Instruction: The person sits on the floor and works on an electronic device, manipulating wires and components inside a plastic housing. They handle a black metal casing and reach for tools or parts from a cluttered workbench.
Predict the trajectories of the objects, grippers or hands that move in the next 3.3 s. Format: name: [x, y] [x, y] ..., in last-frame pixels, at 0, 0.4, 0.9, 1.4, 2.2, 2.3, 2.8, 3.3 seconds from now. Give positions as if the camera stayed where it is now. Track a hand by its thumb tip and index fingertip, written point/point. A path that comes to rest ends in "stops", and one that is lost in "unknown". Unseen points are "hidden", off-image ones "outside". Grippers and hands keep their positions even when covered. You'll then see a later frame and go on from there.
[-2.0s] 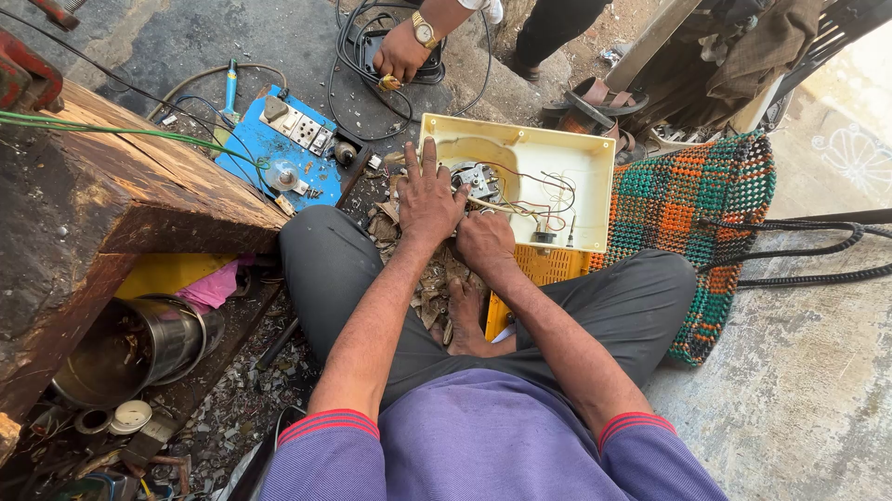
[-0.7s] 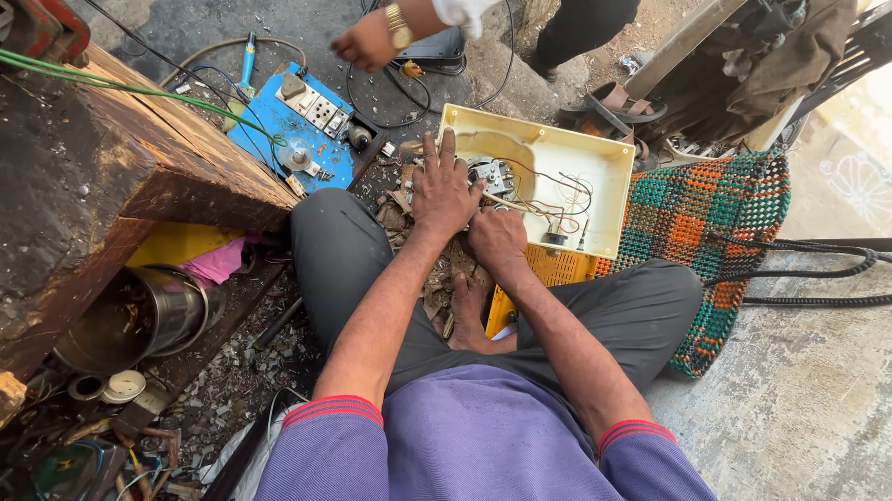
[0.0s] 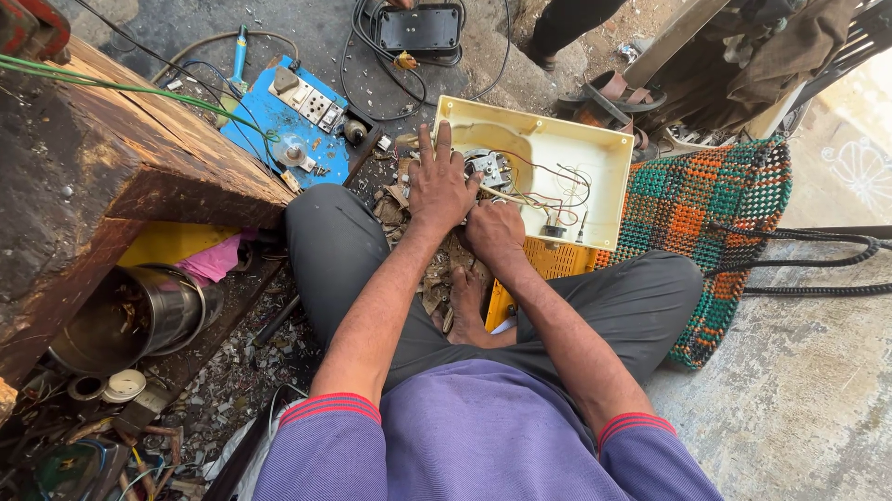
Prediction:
cream plastic housing with motor and wires: [531, 173] [532, 174] [532, 171] [534, 170] [528, 175] [533, 181] [606, 195] [600, 195]
left hand: [479, 176]/[451, 162] [479, 177]/[451, 163] [479, 176]/[450, 160] [481, 176]/[457, 139] [418, 134]/[462, 139] [425, 135]/[463, 144] [501, 138]/[510, 146] [491, 157]/[486, 173]
right hand: [459, 227]/[475, 221] [456, 228]/[475, 224] [458, 231]/[476, 223] [464, 226]/[480, 225] [482, 221]/[481, 223] [485, 220]/[482, 220] [531, 230]/[532, 222] [530, 228]/[530, 224]

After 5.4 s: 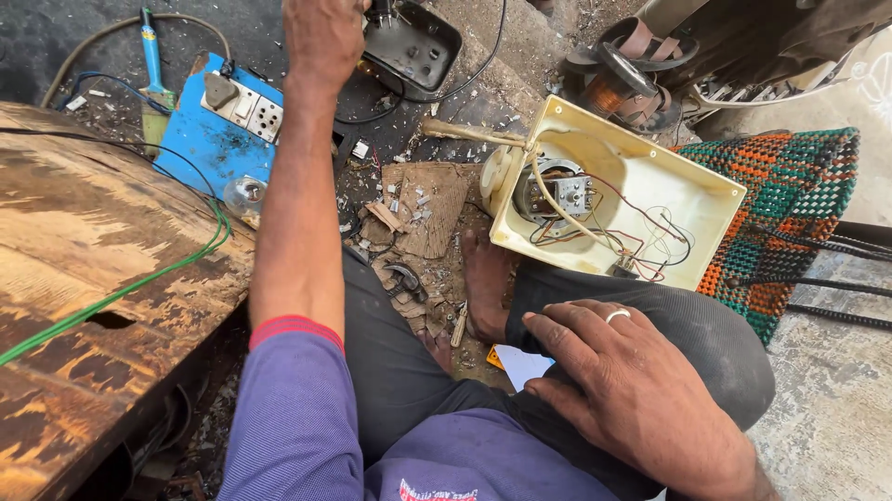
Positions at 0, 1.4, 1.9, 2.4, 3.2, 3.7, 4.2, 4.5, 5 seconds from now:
black metal casing with hinged plate: [408, 49] [470, 252] [464, 256] [444, 267] [513, 220] [501, 211] [499, 161] [488, 158] [482, 194]
left hand: [358, 1]/[357, 4] [420, 386]/[401, 376] [421, 391]/[402, 375] [357, 404]/[349, 380] [434, 404]/[425, 360] [471, 377]/[457, 339] [371, 493]/[352, 454] outside outside
right hand: [535, 392]/[536, 319] [460, 349]/[465, 342] [467, 351]/[464, 343] [474, 437]/[485, 425] [547, 395]/[483, 324] [525, 318]/[504, 271] [501, 247]/[487, 249] [490, 272]/[475, 237] [457, 252]/[438, 234]

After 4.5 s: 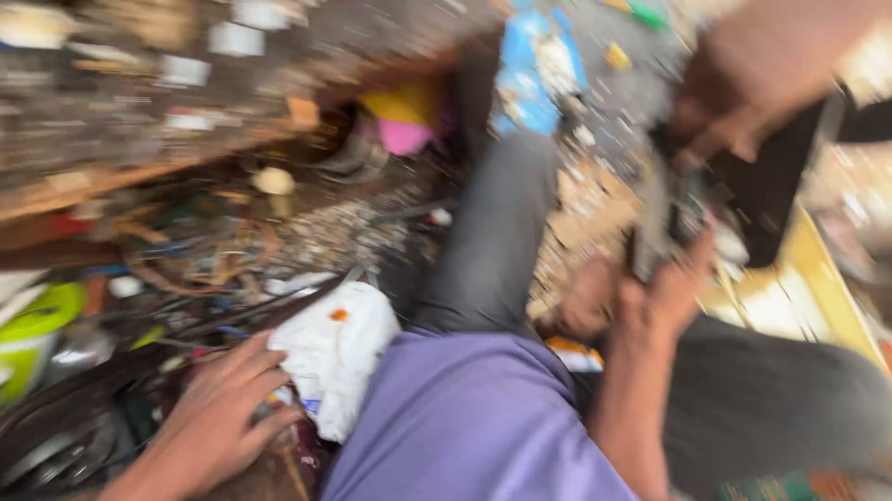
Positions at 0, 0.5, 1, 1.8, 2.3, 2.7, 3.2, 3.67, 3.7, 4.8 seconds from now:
black metal casing with hinged plate: [718, 188] [696, 191] [670, 166] [669, 179] [567, 237] [520, 218] [509, 231] [511, 230] [510, 231] [520, 230]
left hand: [288, 421]/[282, 380] [305, 399]/[306, 382] [371, 438]/[371, 409] [332, 390]/[335, 393] [339, 366]/[346, 356] [290, 329]/[292, 315] [271, 344]/[273, 333] [208, 330]/[206, 308] [190, 328]/[188, 303] outside
right hand: [705, 224]/[702, 204] [700, 193]/[683, 183] [681, 161]/[671, 158] [674, 224]/[648, 211] [574, 284]/[585, 267] [529, 271]/[549, 247] [513, 283]/[534, 261] [512, 281]/[529, 253] [511, 280]/[529, 250] [519, 278]/[526, 256]

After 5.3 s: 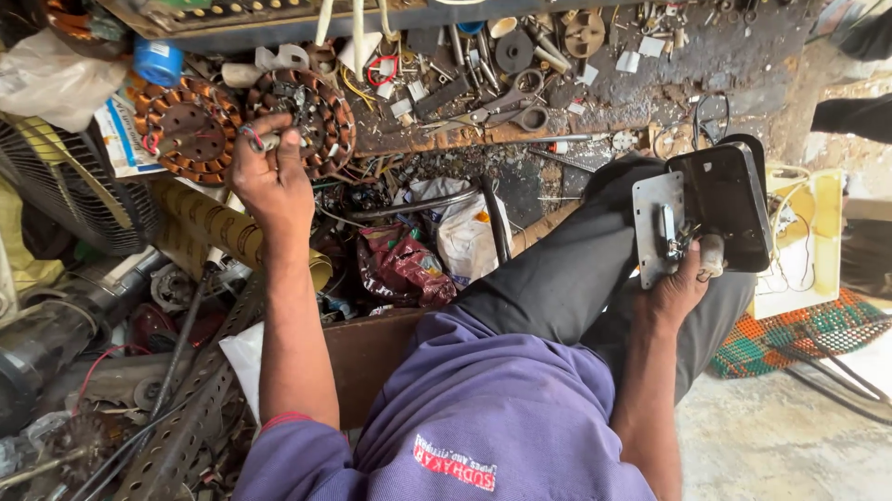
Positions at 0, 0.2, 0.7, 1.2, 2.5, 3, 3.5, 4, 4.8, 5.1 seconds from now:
metal scissors: [499, 109] [499, 109] [499, 109] [499, 109] [499, 109] [499, 109] [499, 109] [499, 109] [499, 109] [507, 81]
small blue plastic cap: [470, 26] [470, 26] [470, 26] [470, 26] [470, 26] [459, 46] [467, 51] [409, 25] [392, 21] [392, 21]
left hand: [290, 131]/[283, 124] [283, 134]/[277, 127] [282, 133]/[272, 128] [301, 179]/[284, 182] [404, 119]/[347, 62] [466, 139]/[427, 73] [506, 161]/[496, 91] [462, 119]/[427, 42] [471, 114]/[464, 61] [470, 115]/[450, 81]
right hand: [693, 243]/[698, 229] [696, 242]/[699, 229] [694, 243]/[699, 230] [691, 243]/[694, 229] [688, 248]/[691, 233] [686, 249]/[690, 233] [682, 250]/[688, 235] [684, 253]/[686, 240] [681, 257]/[684, 246] [682, 259]/[684, 247]

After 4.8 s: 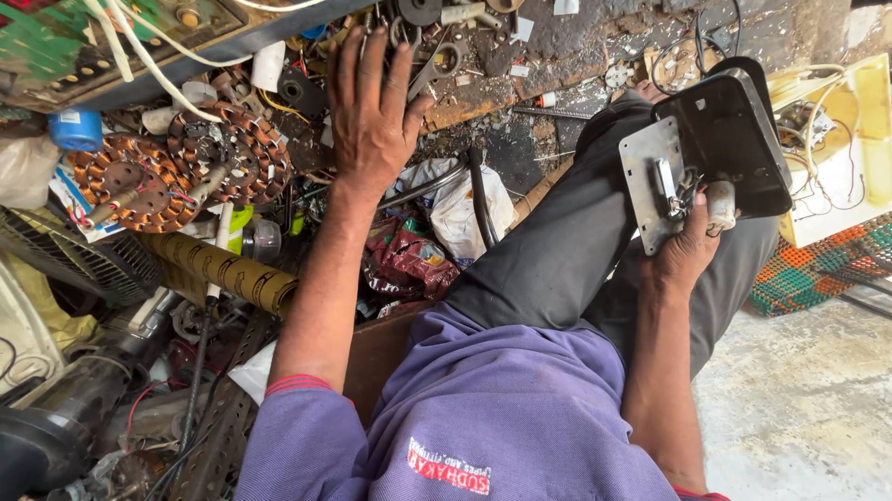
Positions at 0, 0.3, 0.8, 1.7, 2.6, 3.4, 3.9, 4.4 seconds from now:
black metal casing with hinged plate: [705, 153] [705, 156] [701, 154] [706, 153] [704, 154] [701, 158] [687, 181] [595, 202]
metal scissors: [424, 72] [424, 74] [385, 51] [331, 53] [291, 73] stops
small dark round coupler: [420, 8] [420, 8] [420, 8] [420, 8] [420, 8] [390, 86] [592, 101] outside
left hand: [431, 99]/[406, 46] [429, 101]/[399, 71] [371, 64]/[366, 64] [317, 67]/[315, 48] [401, 77]/[417, 46] [373, 97]/[373, 85] [549, 98]/[549, 73] [454, 95]/[444, 76]
right hand: [701, 198]/[704, 183] [701, 200]/[704, 184] [698, 199]/[702, 182] [704, 196]/[704, 179] [701, 197]/[705, 181] [699, 201]/[699, 187] [689, 218]/[696, 207] [612, 236]/[616, 215]

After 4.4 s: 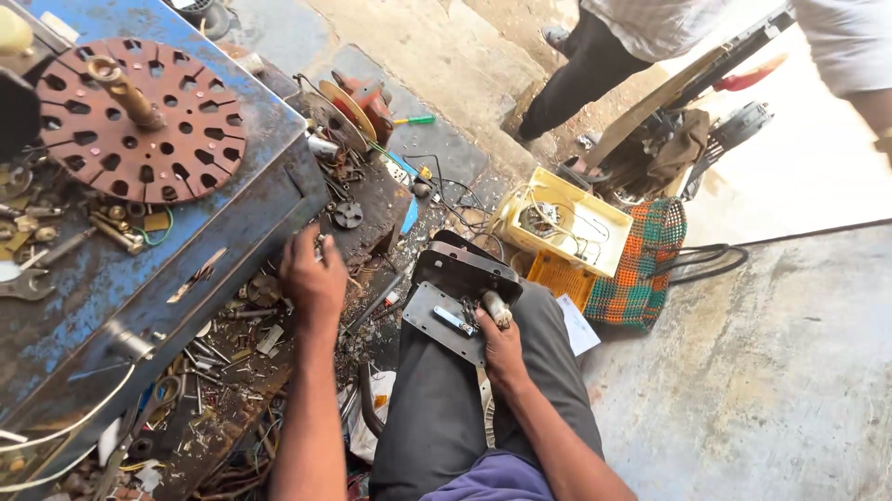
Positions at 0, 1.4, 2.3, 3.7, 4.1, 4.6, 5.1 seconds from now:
black metal casing with hinged plate: [460, 292] [508, 252] [532, 255] [541, 257] [535, 255] [526, 252] [529, 252]
left hand: [324, 241]/[314, 229] [323, 255]/[242, 233] [306, 273]/[280, 232] [253, 244]/[261, 238] [322, 259]/[314, 242] [340, 195]/[240, 76] [257, 197]/[129, 112]
right hand: [479, 314]/[479, 298] [529, 269]/[530, 252] [542, 283]/[543, 272] [549, 287]/[550, 276] [544, 279]/[545, 266] [537, 275]/[540, 258] [538, 273]/[541, 256]

